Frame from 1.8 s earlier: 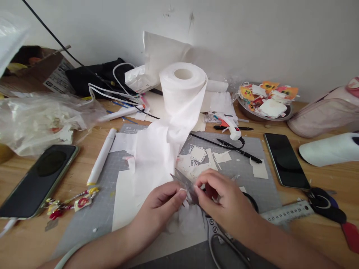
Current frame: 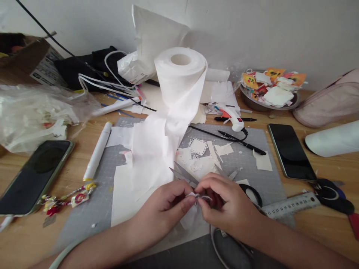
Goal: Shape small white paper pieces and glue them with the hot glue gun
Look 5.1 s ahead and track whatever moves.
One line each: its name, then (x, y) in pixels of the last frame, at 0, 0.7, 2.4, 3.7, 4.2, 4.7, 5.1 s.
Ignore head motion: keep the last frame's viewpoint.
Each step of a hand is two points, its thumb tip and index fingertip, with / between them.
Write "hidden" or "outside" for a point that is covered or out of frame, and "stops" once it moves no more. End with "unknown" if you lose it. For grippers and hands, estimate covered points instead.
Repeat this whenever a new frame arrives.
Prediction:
ragged white tissue strip: (194, 208) (189, 247) (192, 216) hidden hidden hidden hidden
small square white tissue piece: hidden hidden hidden (196, 209) (196, 204) (197, 203) (194, 201)
left hand: (195, 196)/(194, 209) (195, 244)/(190, 265) (195, 202)/(180, 213) (191, 216)/(200, 202) (187, 208)/(202, 200) (185, 207)/(200, 208) (184, 206)/(200, 210)
right hand: (201, 201)/(198, 199) (206, 179)/(203, 189) (205, 231)/(200, 223) (202, 194)/(205, 199) (207, 187)/(198, 188) (203, 189)/(196, 189) (201, 195)/(196, 200)

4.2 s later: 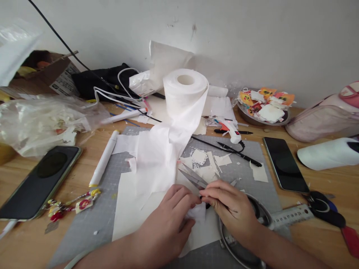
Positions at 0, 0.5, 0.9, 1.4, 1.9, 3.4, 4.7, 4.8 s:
ragged white tissue strip: hidden hidden hidden hidden hidden (176, 239) (190, 216) (193, 208)
small square white tissue piece: (196, 212) (197, 211) (195, 209) (192, 206) (197, 210) (192, 193) (186, 185) (186, 185)
left hand: (188, 217)/(202, 208) (186, 216)/(201, 216) (185, 214)/(200, 217) (193, 210)/(196, 208) (197, 211)/(198, 206) (197, 200)/(193, 196) (198, 217)/(201, 204) (199, 215)/(201, 205)
right hand: (207, 195)/(199, 196) (204, 197)/(198, 197) (201, 203)/(197, 208) (202, 209)/(196, 210) (203, 200)/(200, 195) (204, 199)/(202, 198) (201, 213)/(191, 217) (203, 205)/(197, 209)

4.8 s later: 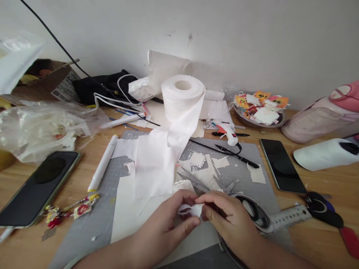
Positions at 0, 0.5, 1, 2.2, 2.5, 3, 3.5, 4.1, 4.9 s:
ragged white tissue strip: (191, 211) (191, 201) (195, 216) (192, 210) (197, 215) (195, 234) (194, 239) (190, 243) (194, 210)
left hand: (198, 217)/(199, 207) (175, 183)/(177, 205) (198, 217)/(196, 212) (192, 205)/(184, 223) (198, 214)/(188, 233) (202, 229)/(196, 251) (195, 231)/(192, 260) (184, 237)/(176, 253) (192, 206)/(195, 210)
right hand: (202, 207)/(195, 212) (204, 200)/(209, 216) (196, 218)/(207, 230) (195, 218)/(199, 220) (195, 215)/(202, 221) (203, 227)/(204, 233) (209, 229)/(201, 239) (222, 231)/(213, 240) (216, 222)/(226, 231)

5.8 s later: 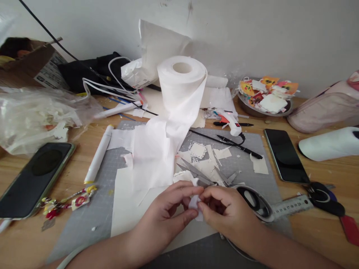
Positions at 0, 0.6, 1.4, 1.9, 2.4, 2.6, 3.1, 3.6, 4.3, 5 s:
left hand: (198, 211)/(208, 192) (197, 214)/(205, 190) (197, 214)/(202, 185) (196, 216)/(200, 184) (195, 215)/(200, 181) (195, 216)/(199, 180) (195, 212)/(199, 179) (191, 210)/(194, 174) (193, 216)/(197, 179) (196, 215)/(205, 182)
right hand: (199, 207)/(197, 210) (202, 209)/(203, 215) (200, 211)/(199, 210) (202, 214)/(200, 215) (206, 205)/(208, 209) (201, 211)/(200, 210) (204, 210)/(206, 213) (205, 207)/(206, 209) (196, 212)/(198, 214) (204, 214)/(209, 218)

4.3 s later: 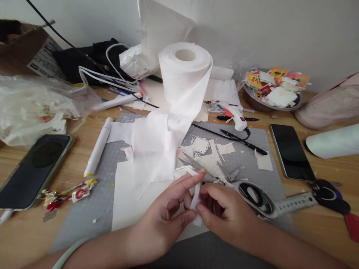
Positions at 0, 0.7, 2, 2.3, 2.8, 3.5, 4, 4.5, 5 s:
ragged white tissue strip: (196, 200) (198, 203) (194, 199) (191, 194) (189, 192) (195, 197) stops
left hand: (196, 212)/(200, 175) (198, 211)/(208, 178) (197, 210)/(202, 173) (198, 206)/(196, 169) (195, 207)/(198, 170) (200, 212)/(203, 173) (195, 212)/(205, 175) (197, 208)/(203, 172) (194, 204)/(203, 175)
right hand: (198, 207)/(200, 209) (206, 209)/(212, 214) (204, 201)/(210, 204) (200, 213)/(202, 214) (206, 193)/(207, 196) (200, 209)/(203, 210) (203, 202)/(205, 204) (200, 202)/(200, 206) (206, 193)/(207, 198)

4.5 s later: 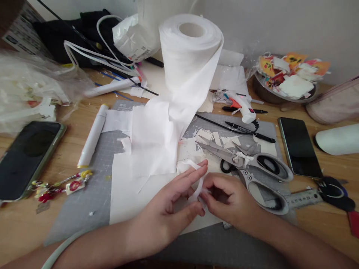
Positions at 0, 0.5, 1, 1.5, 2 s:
left hand: (201, 205)/(209, 167) (198, 201)/(208, 170) (199, 201)/(208, 169) (199, 205)/(207, 167) (200, 203)/(200, 159)
right hand: (203, 198)/(203, 202) (209, 188)/(211, 194) (207, 201)/(211, 204) (208, 186)/(209, 189) (207, 199)/(208, 202)

